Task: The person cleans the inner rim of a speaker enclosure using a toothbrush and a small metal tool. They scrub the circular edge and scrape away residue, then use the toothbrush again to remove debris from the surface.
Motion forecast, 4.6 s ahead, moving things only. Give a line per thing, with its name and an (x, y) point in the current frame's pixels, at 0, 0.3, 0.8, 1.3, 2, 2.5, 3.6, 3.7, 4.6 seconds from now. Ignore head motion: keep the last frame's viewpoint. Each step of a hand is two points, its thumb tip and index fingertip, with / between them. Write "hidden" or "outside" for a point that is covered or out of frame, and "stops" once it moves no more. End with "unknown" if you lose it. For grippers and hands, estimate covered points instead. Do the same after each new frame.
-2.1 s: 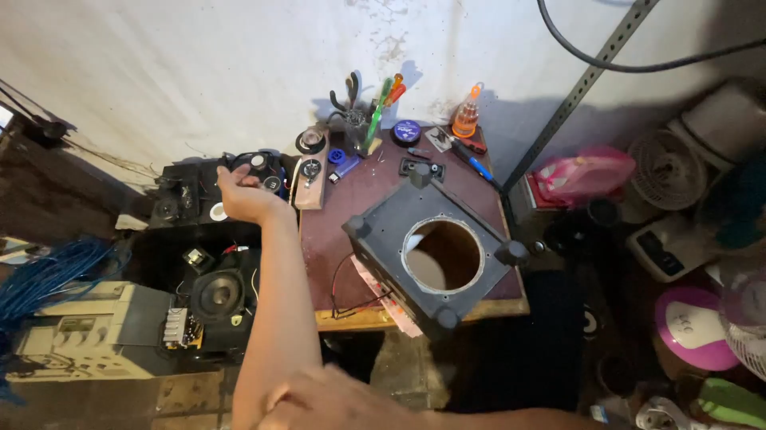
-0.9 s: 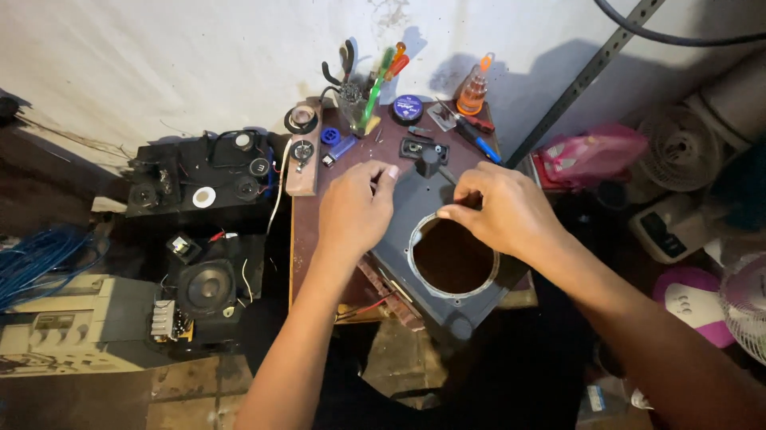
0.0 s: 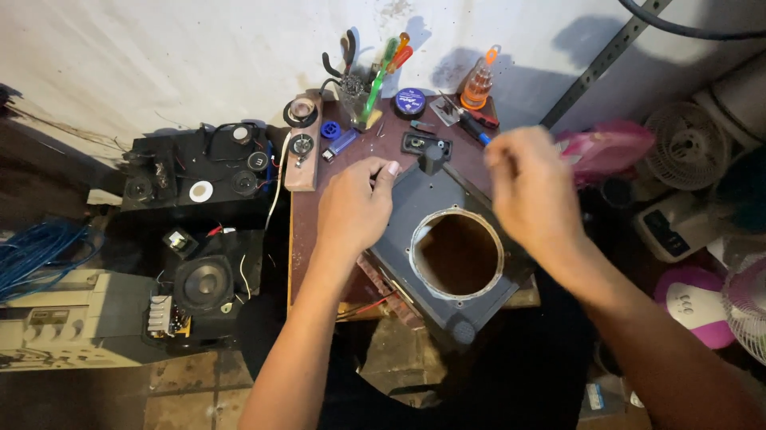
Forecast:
flat screwdriver with red and black handle: hidden hidden hidden (557, 192) (514, 227) (504, 225) (488, 221) stops
left hand: (388, 164)/(398, 172) (391, 163)/(397, 168) (391, 164)/(398, 169) (456, 231)/(444, 130) (451, 221)/(417, 136) (449, 219)/(425, 132) (459, 217)/(436, 130) (455, 218)/(435, 130) (454, 221)/(439, 130)
right hand: (495, 156)/(491, 158) (518, 167)/(516, 160) (488, 201)/(483, 214) (552, 206)/(539, 167) (515, 237)/(506, 225) (506, 234)/(495, 225) (498, 234)/(475, 216) stops

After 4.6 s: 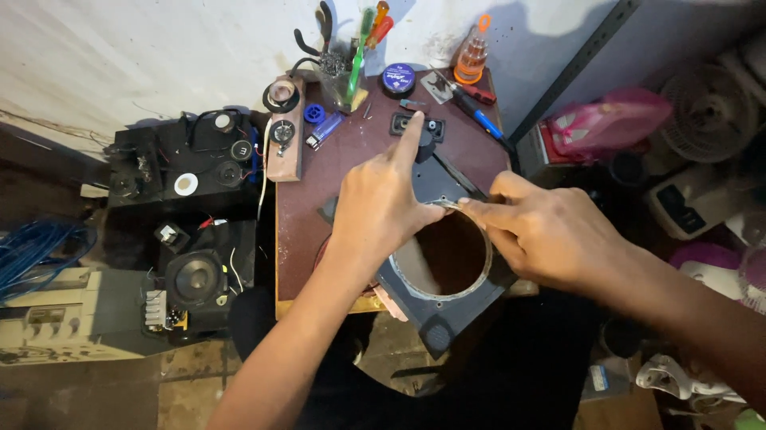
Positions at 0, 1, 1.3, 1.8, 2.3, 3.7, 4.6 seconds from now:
flat screwdriver with red and black handle: (474, 211) (485, 215) (480, 213) (486, 215) (478, 212) (477, 209) (550, 213)
left hand: (440, 212)/(418, 113) (442, 212)/(419, 114) (441, 214)/(419, 114) (444, 212)/(421, 115) (442, 212)/(423, 115) (448, 216)/(438, 114) (425, 194)/(424, 187)
right hand: (486, 223)/(460, 206) (504, 233)/(471, 208) (495, 227)/(466, 207) (504, 233)/(476, 207) (493, 228)/(464, 206) (493, 218)/(462, 204) (544, 221)/(529, 195)

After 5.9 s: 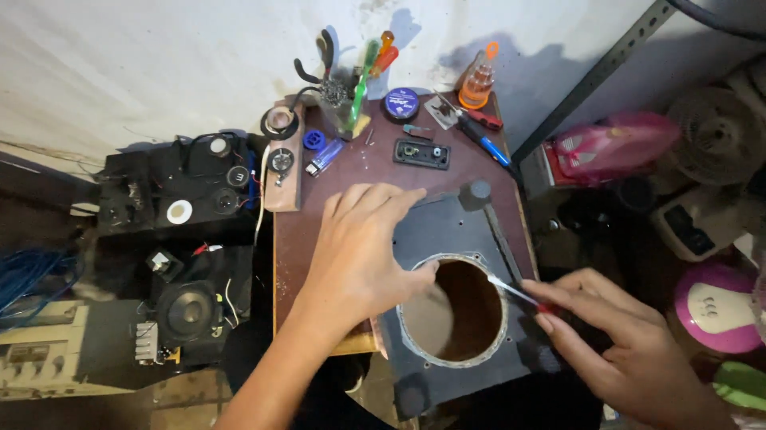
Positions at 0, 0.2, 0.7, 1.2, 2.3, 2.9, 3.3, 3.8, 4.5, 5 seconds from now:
flat screwdriver with red and black handle: (541, 307) (531, 297) (532, 295) (520, 298) (537, 298) (534, 296) (529, 293) (531, 293) (534, 299) (523, 294)
left hand: (431, 271)/(424, 194) (452, 271)/(429, 192) (451, 267)/(429, 192) (451, 267)/(429, 194) (490, 281)/(455, 192) (489, 282)/(454, 192) (488, 281)/(453, 192) stops
right hand: (544, 322)/(523, 281) (531, 317)/(515, 288) (536, 313)/(524, 290) (519, 303)/(528, 312) (535, 309)/(523, 290) (533, 311)/(522, 292) (530, 307)/(517, 288) (531, 309)/(518, 290) (530, 317)/(523, 298) (519, 303)/(510, 289)

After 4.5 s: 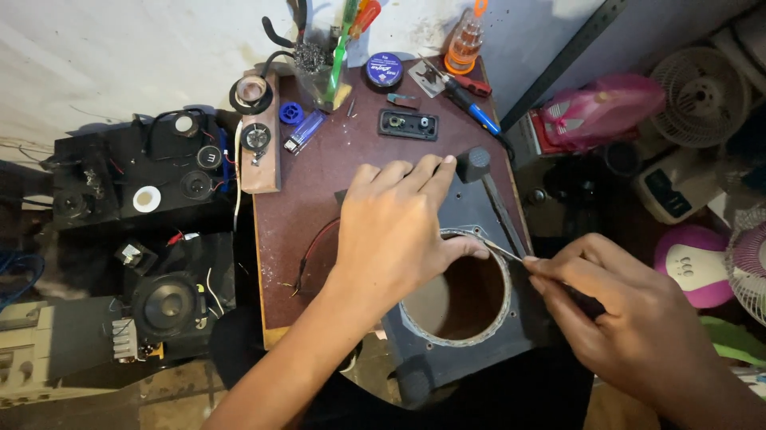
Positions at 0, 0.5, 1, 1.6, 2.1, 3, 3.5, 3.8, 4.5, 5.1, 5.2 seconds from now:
flat screwdriver with red and black handle: (539, 270) (528, 266) (525, 263) (518, 260) (505, 233) (553, 261) (525, 275) (509, 271) stops
left hand: (482, 254)/(448, 163) (483, 255)/(449, 163) (453, 244)/(448, 163) (455, 244)/(448, 164) (456, 248)/(454, 167) (461, 259)/(462, 228) (455, 255)/(463, 165) (454, 254)/(463, 162) stops
right hand: (535, 289)/(527, 270) (524, 276)/(514, 261) (528, 274)/(520, 262) (516, 274)/(506, 258) (503, 241)/(496, 227) (551, 279)/(537, 254) (525, 292)/(508, 269) (500, 279)/(493, 263) stops

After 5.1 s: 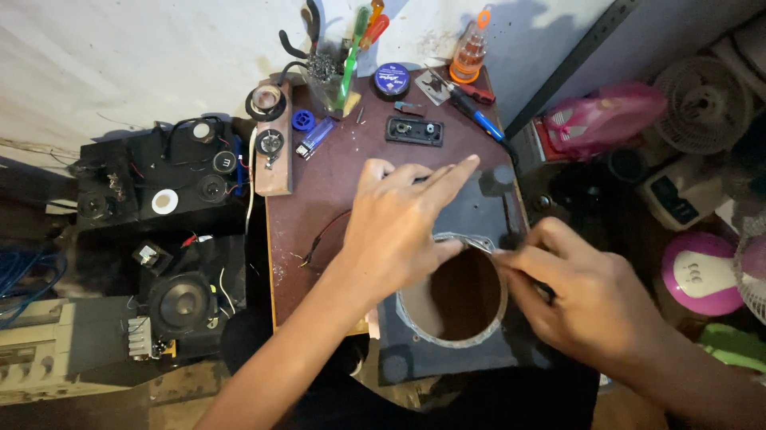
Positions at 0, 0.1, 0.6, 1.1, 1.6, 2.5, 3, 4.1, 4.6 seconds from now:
flat screwdriver with red and black handle: (509, 264) (509, 264) (516, 267) (507, 261) (523, 272) (522, 271) (515, 264) (508, 261) (501, 249)
left hand: (457, 246)/(473, 160) (456, 245)/(471, 158) (460, 247)/(469, 160) (466, 251)/(466, 172) (489, 263)/(464, 173) (492, 254)/(466, 171) (479, 247)/(465, 174) (468, 241)/(475, 171) (448, 241)/(480, 170)
right hand: (501, 272)/(487, 256) (503, 271)/(492, 253) (511, 274)/(498, 259) (510, 283)/(480, 245) (523, 293)/(511, 253) (521, 290)/(504, 254) (520, 279)/(500, 248) (519, 279)/(495, 244) (506, 265)/(481, 235)

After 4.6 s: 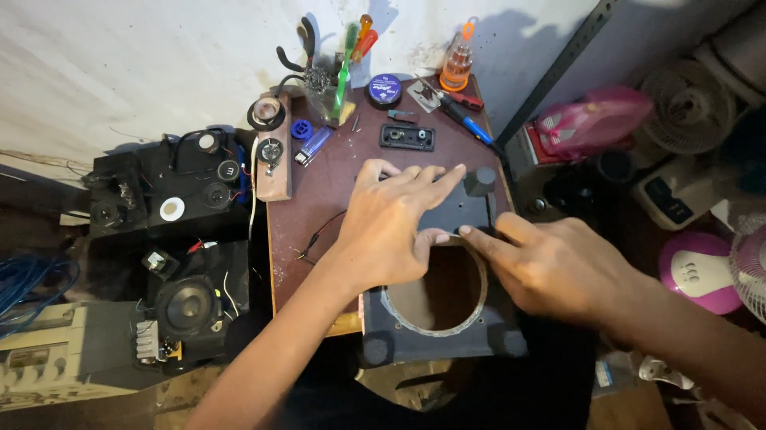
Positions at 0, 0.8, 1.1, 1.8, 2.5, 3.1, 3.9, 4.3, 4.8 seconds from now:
dark grey speaker enclosure with round opening: (434, 271) (432, 271) (434, 271) (434, 276) (430, 271) (431, 270) (432, 269) (433, 268) (422, 254)
flat screwdriver with red and black handle: (483, 242) (530, 247) (532, 252) (508, 242) (510, 259) (502, 251) (489, 249) (500, 250) (483, 235)
left hand: (434, 237)/(460, 168) (432, 254)/(433, 221) (428, 236)/(418, 272) (434, 252)/(423, 213) (447, 262)/(437, 171) (441, 253)/(431, 161) (443, 248)/(431, 160) (438, 248)/(430, 158) (430, 231)/(439, 133)
right hand: (489, 257)/(464, 230) (536, 259)/(515, 235) (537, 261)/(517, 242) (512, 258)/(498, 234) (502, 266)/(499, 255) (494, 258)/(491, 250) (481, 254)/(480, 250) (492, 253)/(491, 246) (475, 237)/(476, 233)

